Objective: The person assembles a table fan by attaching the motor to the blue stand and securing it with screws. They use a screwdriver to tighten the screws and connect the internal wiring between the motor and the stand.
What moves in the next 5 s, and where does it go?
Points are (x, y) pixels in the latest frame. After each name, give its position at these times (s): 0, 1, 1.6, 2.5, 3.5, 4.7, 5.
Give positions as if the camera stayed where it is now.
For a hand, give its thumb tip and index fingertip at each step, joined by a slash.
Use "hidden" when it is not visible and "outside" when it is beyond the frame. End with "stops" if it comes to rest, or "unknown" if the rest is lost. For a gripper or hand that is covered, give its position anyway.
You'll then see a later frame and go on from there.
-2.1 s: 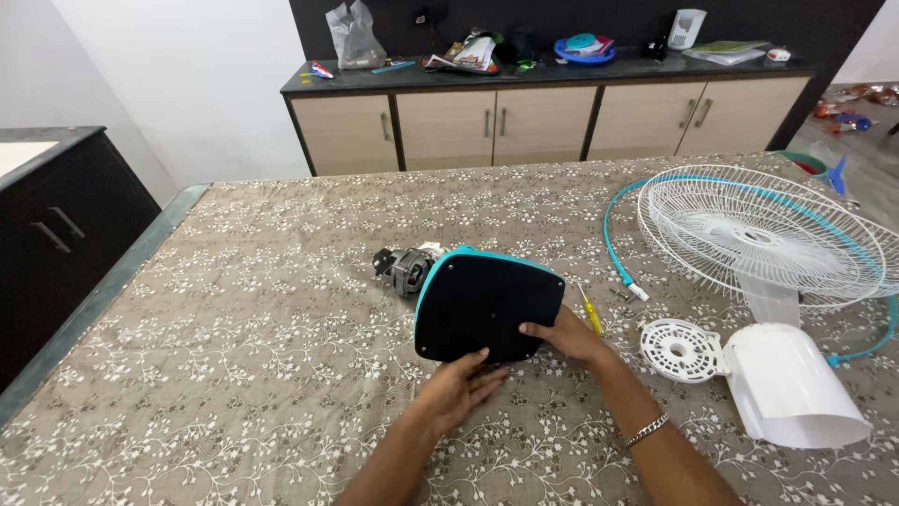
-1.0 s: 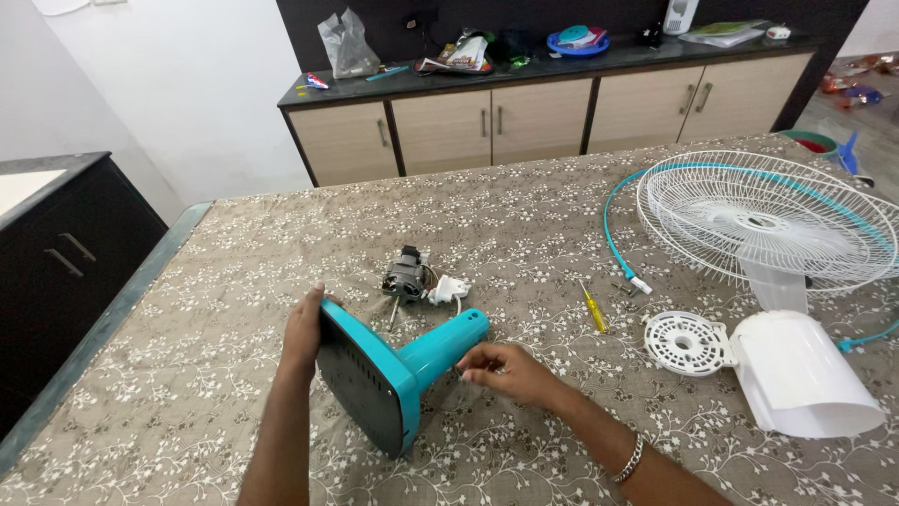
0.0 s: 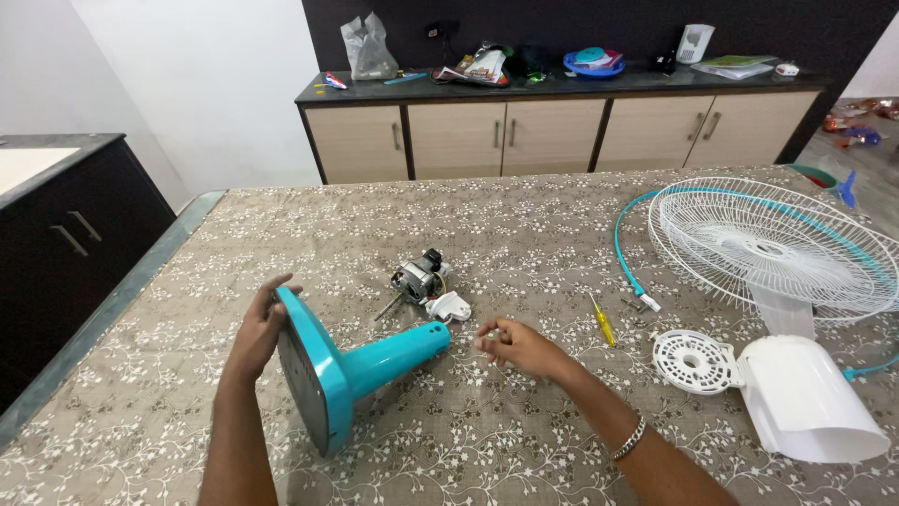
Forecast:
turquoise fan stand with black-bottomed base: (344, 368) (510, 316) (526, 314) (538, 293) (525, 281) (553, 318) (560, 321)
metal fan motor with white bracket: (420, 278) (420, 278) (420, 280) (419, 282) (369, 325) (398, 318) (416, 317)
left hand: (283, 300)/(288, 279) (456, 322)/(455, 311) (429, 322)/(431, 268) (423, 313)/(432, 271) (382, 358)/(353, 295) (399, 327)/(380, 296) (418, 311)/(392, 301)
right hand: (477, 342)/(478, 338) (570, 303)/(584, 286) (481, 382)/(539, 306) (507, 352)/(546, 301) (557, 348)/(600, 297) (568, 273)/(596, 249) (578, 312)/(633, 270)

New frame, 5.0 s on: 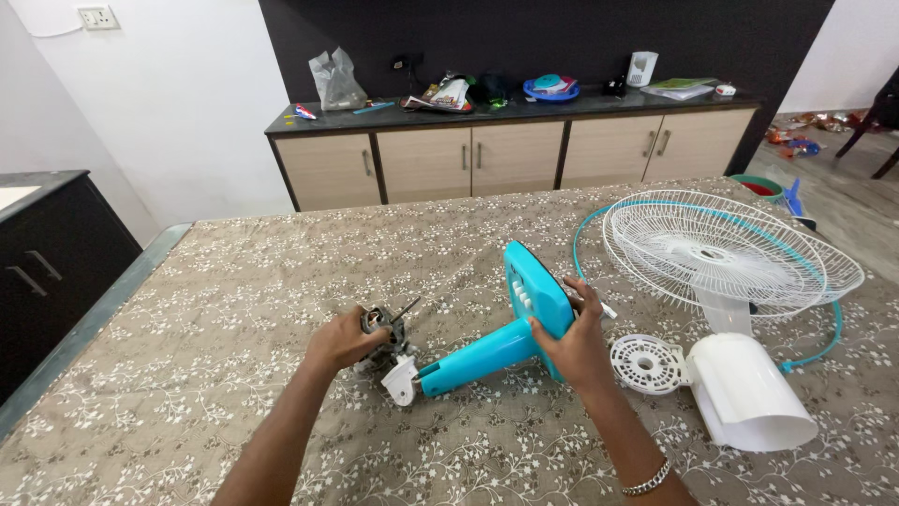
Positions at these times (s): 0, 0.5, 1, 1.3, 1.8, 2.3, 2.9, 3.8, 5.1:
turquoise fan stand with black-bottomed base: (515, 332) (495, 324) (479, 312) (477, 315) (485, 313) (487, 294) (501, 316) (500, 314) (489, 306)
metal fan motor with white bracket: (382, 337) (352, 369) (356, 367) (343, 370) (347, 379) (352, 322) (353, 368) (347, 369) (332, 367)
left hand: (383, 331)/(359, 323) (367, 338)/(327, 361) (364, 346)/(350, 347) (344, 333)/(329, 329) (368, 351)/(354, 359) (359, 350)/(345, 295) (349, 410)/(354, 345) (347, 408)/(352, 344) (423, 347)/(424, 319)
right hand: (533, 323)/(578, 280) (500, 284)/(499, 265) (481, 286)/(471, 272) (481, 284)/(490, 238) (491, 285)/(510, 250) (508, 308)/(541, 284) (521, 356)/(550, 320) (532, 362)/(556, 337) (497, 329)/(538, 269)

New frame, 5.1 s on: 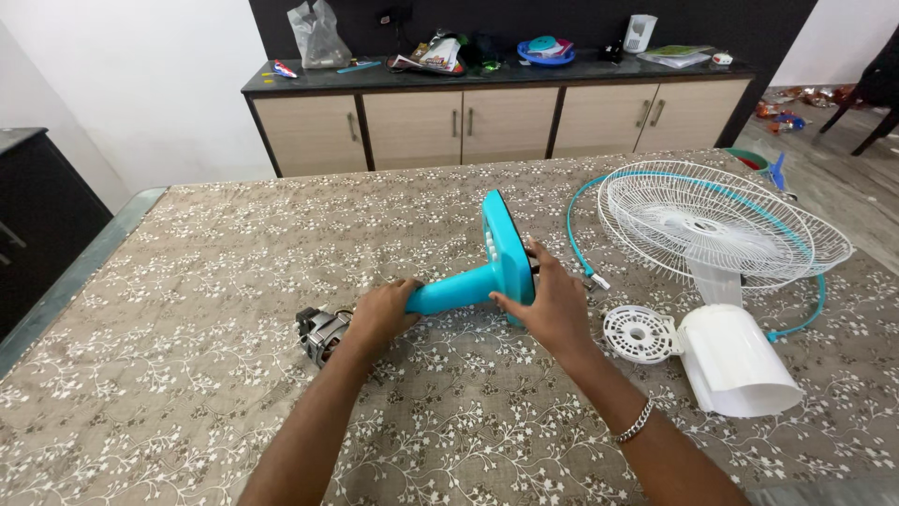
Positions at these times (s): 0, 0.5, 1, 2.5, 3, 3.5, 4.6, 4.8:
metal fan motor with white bracket: (324, 335) (324, 335) (347, 343) (333, 340) (337, 335) (334, 345) (344, 374) (353, 370)
left hand: (417, 317)/(418, 288) (426, 322)/(425, 288) (383, 346)/(361, 291) (385, 352)/(366, 302) (391, 346)/(365, 302) (387, 350)/(363, 302) (379, 356)/(352, 317) (387, 355)/(359, 311)
right hand: (493, 299)/(537, 237) (530, 330)/(560, 275) (485, 366)/(499, 324) (446, 294)/(476, 269) (442, 303)/(477, 280) (438, 295)/(467, 269) (432, 306)/(472, 278) (428, 300)/(471, 274)

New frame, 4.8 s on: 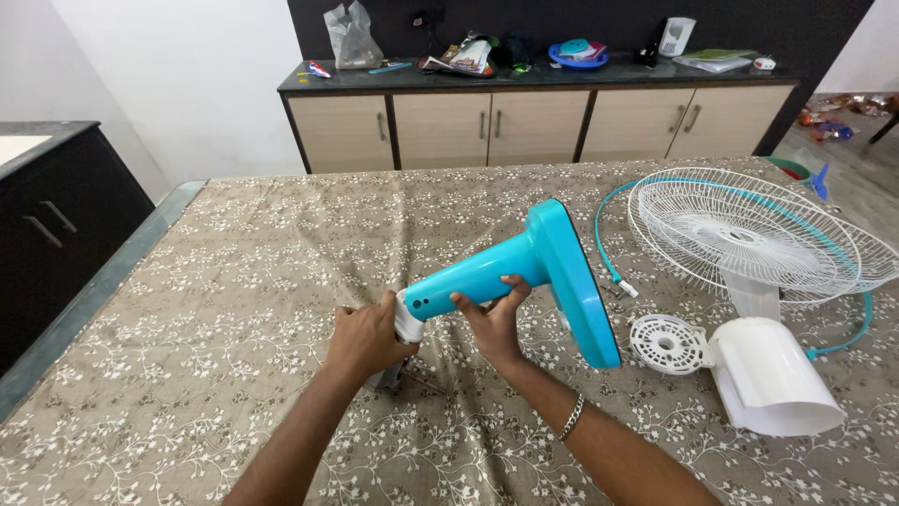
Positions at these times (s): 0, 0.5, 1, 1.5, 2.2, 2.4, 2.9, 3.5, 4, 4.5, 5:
turquoise fan stand with black-bottomed base: (531, 267) (541, 252) (558, 275) (545, 272) (523, 248) (517, 244) (500, 239) (498, 251) (516, 269) (530, 286) (530, 287)
left hand: (416, 350)/(391, 305) (419, 351)/(400, 305) (420, 354)/(396, 306) (419, 353)/(399, 302) (416, 356)/(398, 308) (416, 355)/(398, 294) (432, 349)/(400, 295) (431, 316)/(400, 295) (431, 318)/(411, 297) (439, 326)/(421, 297) (438, 327)/(421, 296)
right hand: (459, 299)/(504, 275) (472, 285)/(518, 256) (490, 281)/(538, 270) (474, 283)/(524, 266) (456, 289)/(494, 259) (451, 291)/(488, 259) (445, 284)/(481, 239) (449, 283)/(477, 245) (519, 333)/(514, 302) (631, 274)/(638, 266) (620, 288)/(626, 286)

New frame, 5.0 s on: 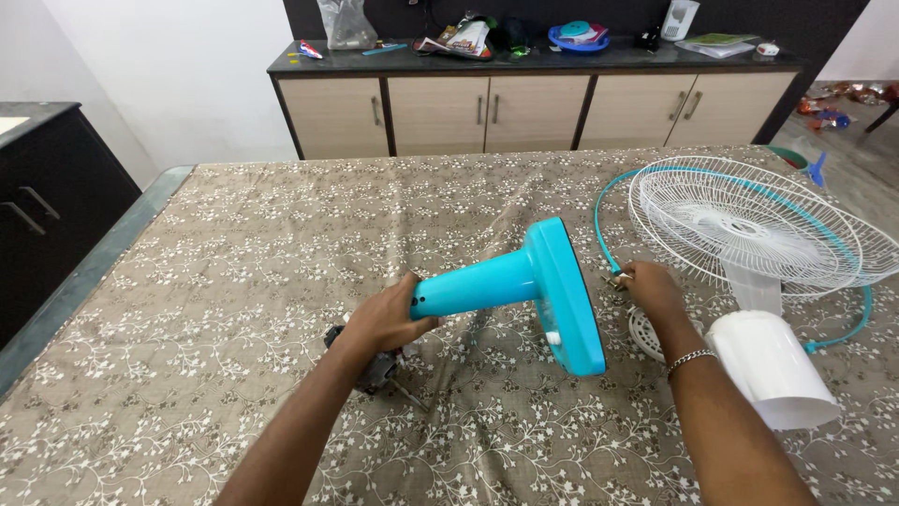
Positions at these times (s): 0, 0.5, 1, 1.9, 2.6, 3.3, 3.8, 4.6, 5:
turquoise fan stand with black-bottomed base: (528, 281) (513, 260) (495, 250) (480, 239) (495, 241) (447, 211) (394, 223) (373, 248) (373, 243)
metal fan motor with white bracket: (369, 365) (372, 367) (369, 371) (366, 365) (384, 369) (462, 364) (473, 373) (502, 378) (485, 395)
bolt with white plastic knob: (621, 278) (618, 276) (596, 320) (417, 387) (467, 372) (515, 356) hidden hidden hidden
left hand: (434, 323)/(416, 291) (431, 311)/(399, 285) (419, 305)/(384, 281) (414, 301)/(378, 281) (413, 273)/(398, 262) (413, 276)/(420, 278) (407, 303)/(414, 290) (413, 312)/(423, 306) (413, 318)/(413, 308)
right hand: (617, 280)/(623, 278) (631, 233)/(620, 250) (575, 304)/(584, 313) (406, 393)/(420, 359) (444, 362)/(436, 352) (499, 348)/(504, 340) (514, 347)/(507, 341) (501, 335)/(502, 297) (436, 373)/(459, 313)

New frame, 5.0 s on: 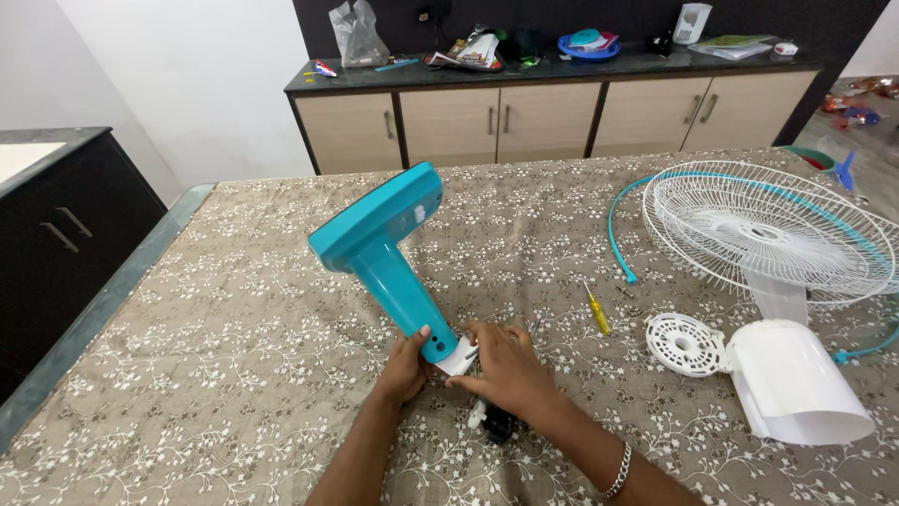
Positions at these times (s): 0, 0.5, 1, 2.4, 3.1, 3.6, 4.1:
bolt with white plastic knob: hidden hidden hidden (482, 326) (442, 340) (444, 344) (449, 345)
left hand: (425, 329)/(425, 319) (431, 338)/(432, 322) (441, 341)/(437, 319) (442, 338)/(441, 318) (437, 338)/(438, 323) (424, 333)/(438, 323) (425, 337)/(439, 322)
right hand: (448, 385)/(470, 325) (457, 382)/(478, 333) (458, 384)/(486, 347) (475, 337)/(475, 308) (455, 358)/(447, 341) (451, 365)/(434, 333) (445, 368)/(459, 338)

